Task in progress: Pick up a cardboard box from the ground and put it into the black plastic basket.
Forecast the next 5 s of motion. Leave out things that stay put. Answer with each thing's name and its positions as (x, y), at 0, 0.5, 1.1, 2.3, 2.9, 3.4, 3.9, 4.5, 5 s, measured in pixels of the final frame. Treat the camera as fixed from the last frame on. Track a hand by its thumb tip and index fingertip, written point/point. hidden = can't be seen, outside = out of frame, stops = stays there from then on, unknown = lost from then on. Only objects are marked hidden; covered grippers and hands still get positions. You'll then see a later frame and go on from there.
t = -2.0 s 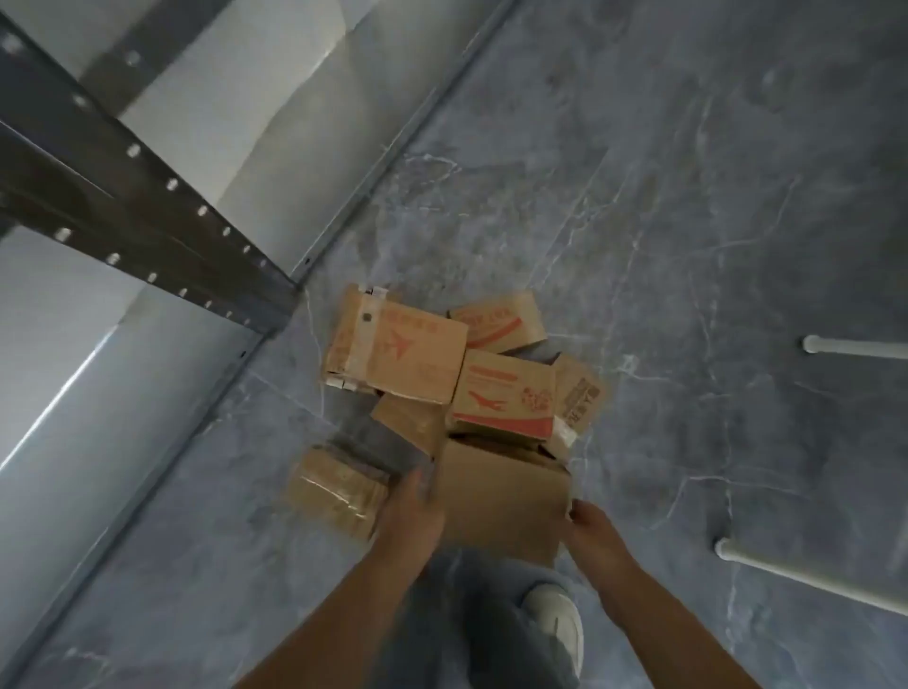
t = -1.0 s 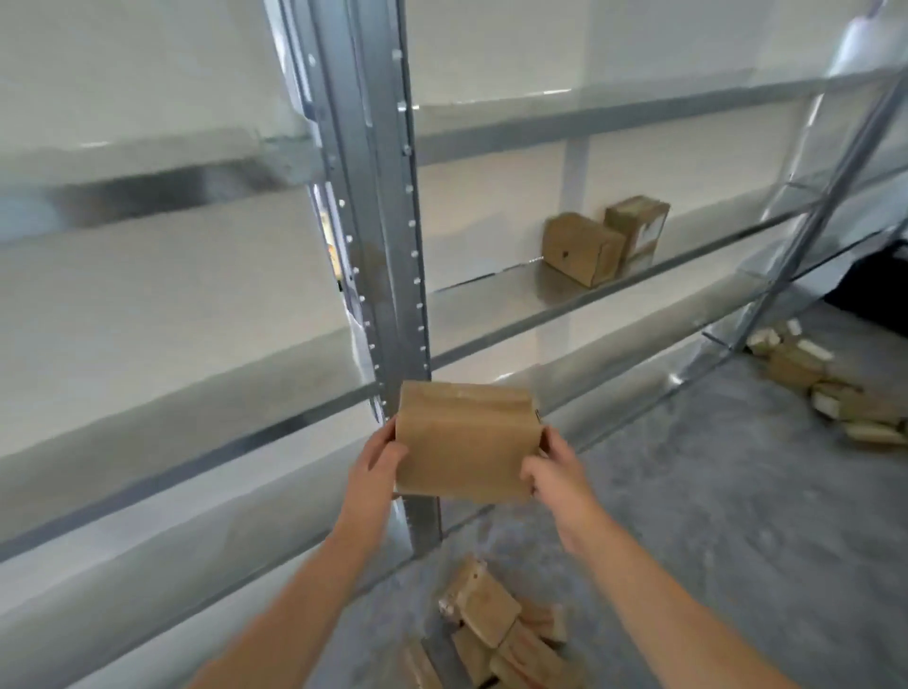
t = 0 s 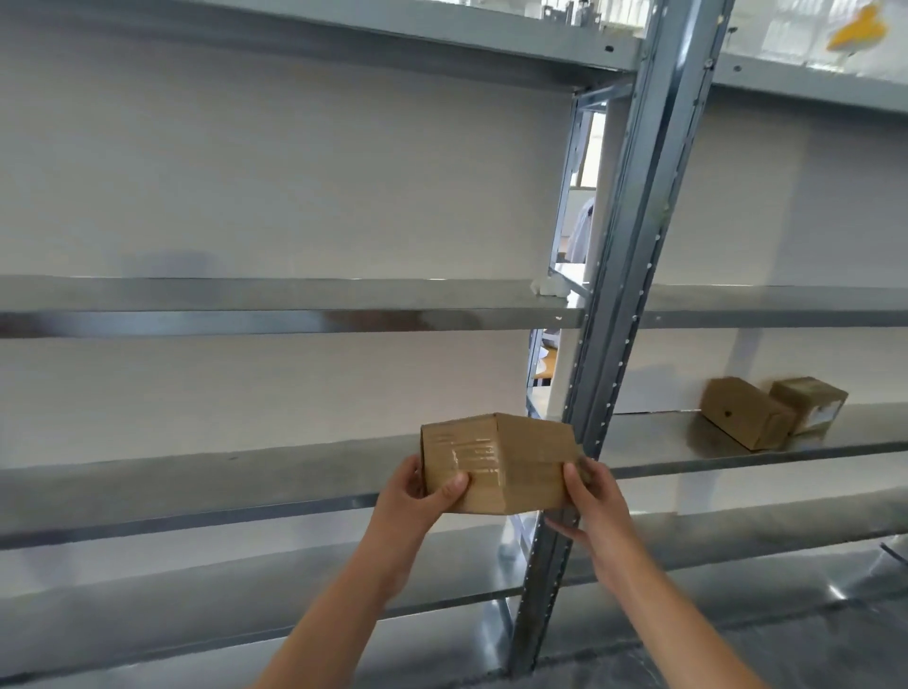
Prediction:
cardboard box with scribbled label marked 7786: (498, 463) (480, 485) (443, 499) (417, 454) (419, 405) (298, 508) outside outside outside
left hand: (471, 480)/(453, 459) (402, 486)/(429, 503) (411, 549)/(349, 461) (367, 498)/(341, 447) (362, 439)/(365, 430) (239, 550)/(235, 527) outside outside outside
right hand: (566, 464)/(567, 460) (528, 458)/(513, 457) (490, 453)/(460, 465) (464, 450)/(465, 417) (461, 377)/(437, 372) (340, 480)/(317, 458) outside outside outside

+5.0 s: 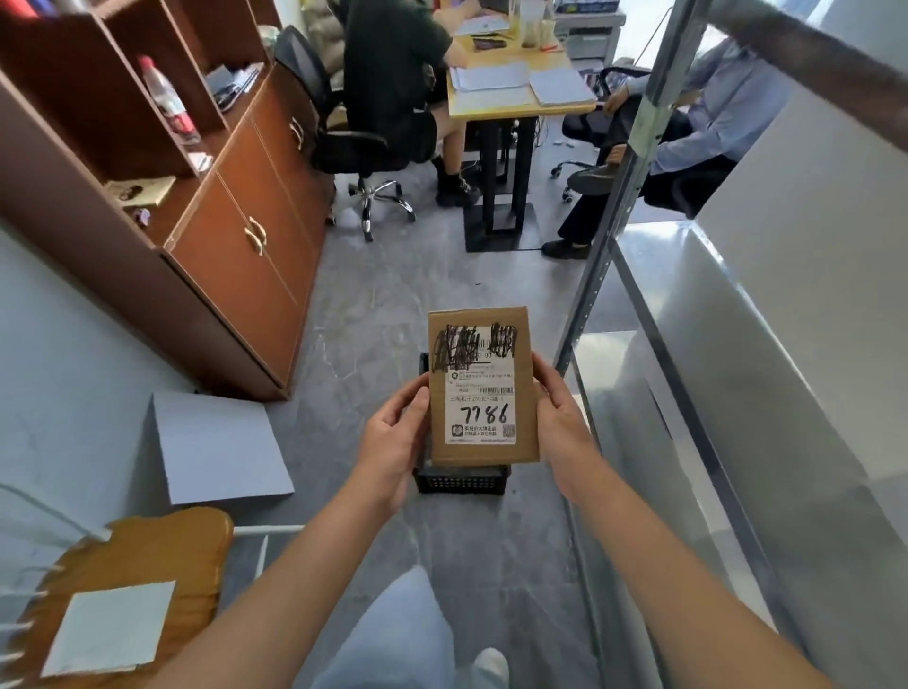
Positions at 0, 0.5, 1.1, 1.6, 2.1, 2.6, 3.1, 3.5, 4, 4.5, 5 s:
cardboard box with scribbled label marked 7786: (482, 385) (478, 309) (465, 323) (462, 362) (447, 388) (444, 390) (443, 387) (443, 384) (443, 384) (443, 384) hidden
left hand: (429, 395)/(437, 378) (448, 307)/(448, 306) (448, 325)/(442, 323) (449, 376)/(446, 361) (438, 402)/(430, 389) (437, 401)/(430, 388) (439, 400)/(436, 389) (451, 347)/(451, 349) (472, 222)/(468, 219) (572, 231)/(576, 225) outside
right hand: (534, 377)/(523, 347) (511, 306)/(507, 295) (491, 326)/(488, 324) (483, 377)/(473, 359) (459, 398)/(451, 383) (453, 402)/(460, 391) (451, 398)/(458, 391) (461, 349)/(461, 351) (480, 224)/(489, 223) (576, 225)/(584, 223) outside

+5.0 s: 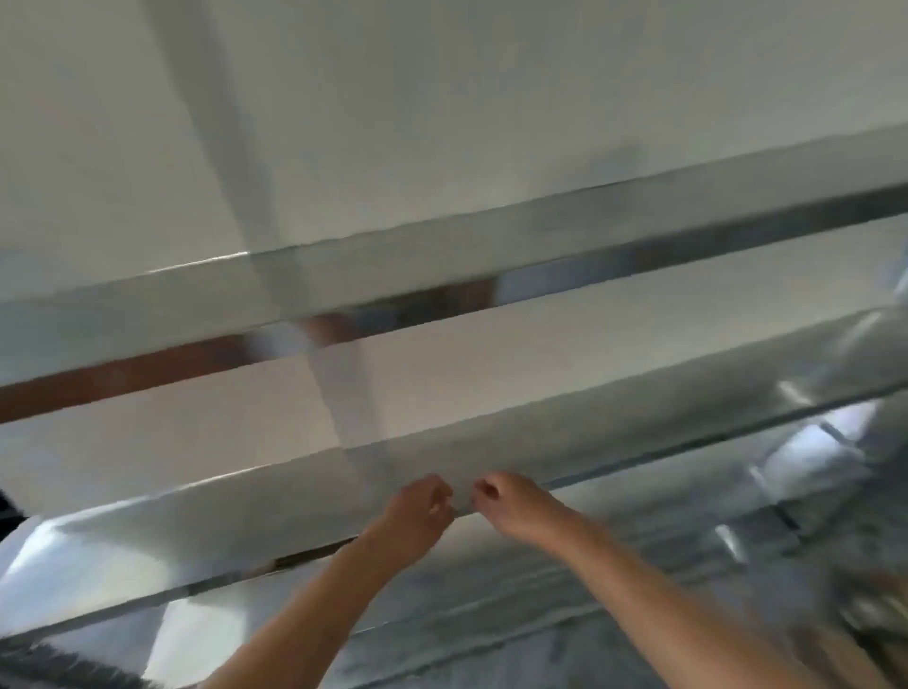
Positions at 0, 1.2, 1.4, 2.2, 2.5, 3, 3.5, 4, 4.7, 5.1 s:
left hand: (446, 510)/(450, 502) outside outside outside outside outside outside outside outside outside
right hand: (473, 494)/(484, 515) outside outside outside outside outside outside outside outside outside

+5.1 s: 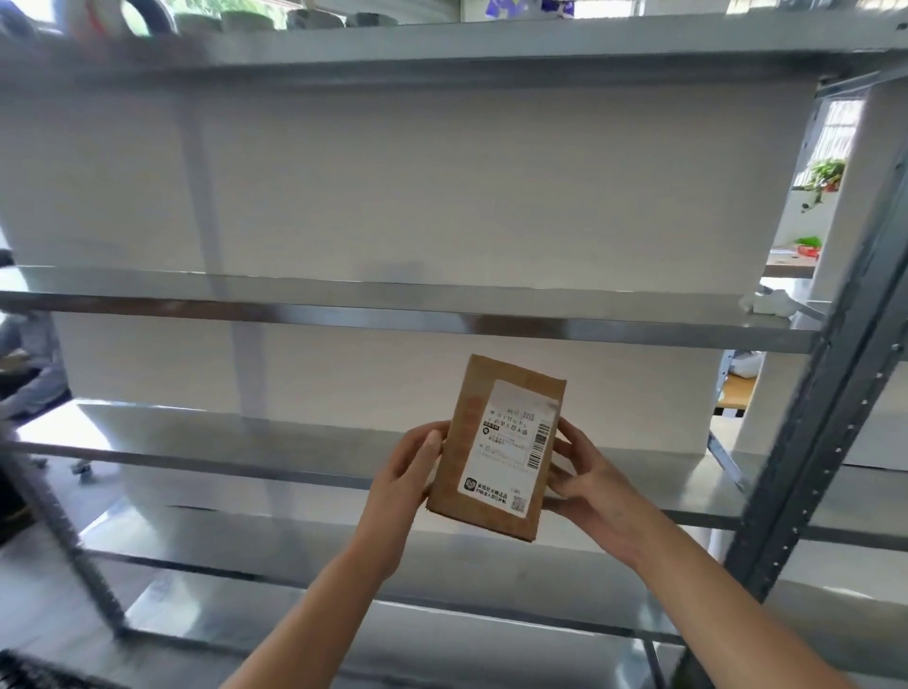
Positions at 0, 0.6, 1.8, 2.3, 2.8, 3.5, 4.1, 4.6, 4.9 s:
cardboard box with red airplane print and white label: (497, 448) (460, 419) outside outside outside outside outside outside outside
left hand: (438, 436)/(455, 426) (408, 434)/(419, 414) outside outside outside outside outside outside outside
right hand: (538, 489)/(536, 420) (511, 414)/(494, 397) (8, 519)/outside outside outside outside outside outside outside

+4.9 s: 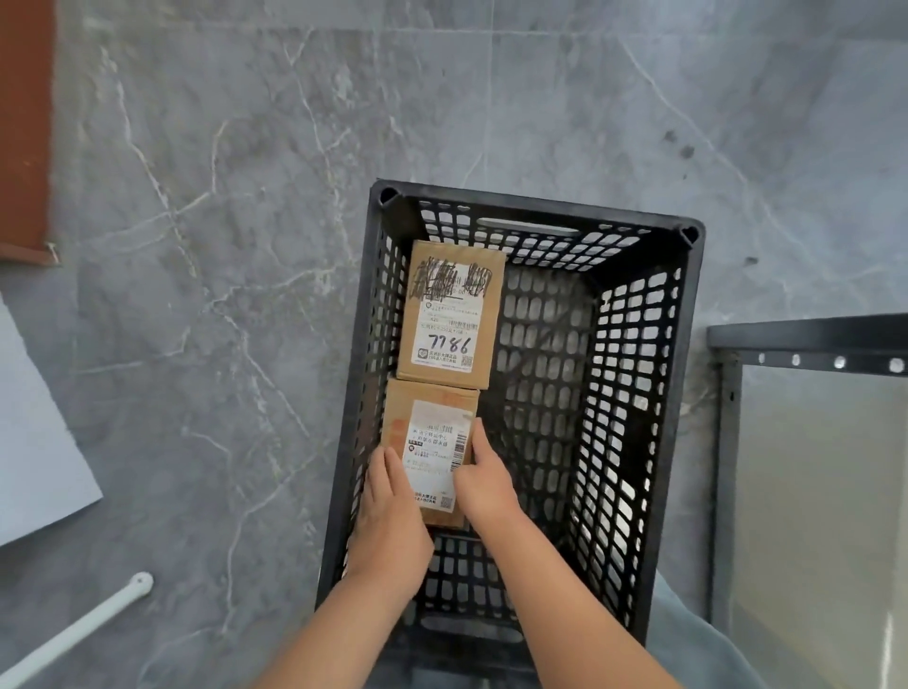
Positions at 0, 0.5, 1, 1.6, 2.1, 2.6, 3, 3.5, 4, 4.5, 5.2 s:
left hand: (405, 523)/(378, 442) (417, 487)/(384, 430) (467, 426)/(473, 368) unknown
right hand: (464, 472)/(466, 411) (470, 399)/(473, 337) (498, 450)/(493, 373) unknown

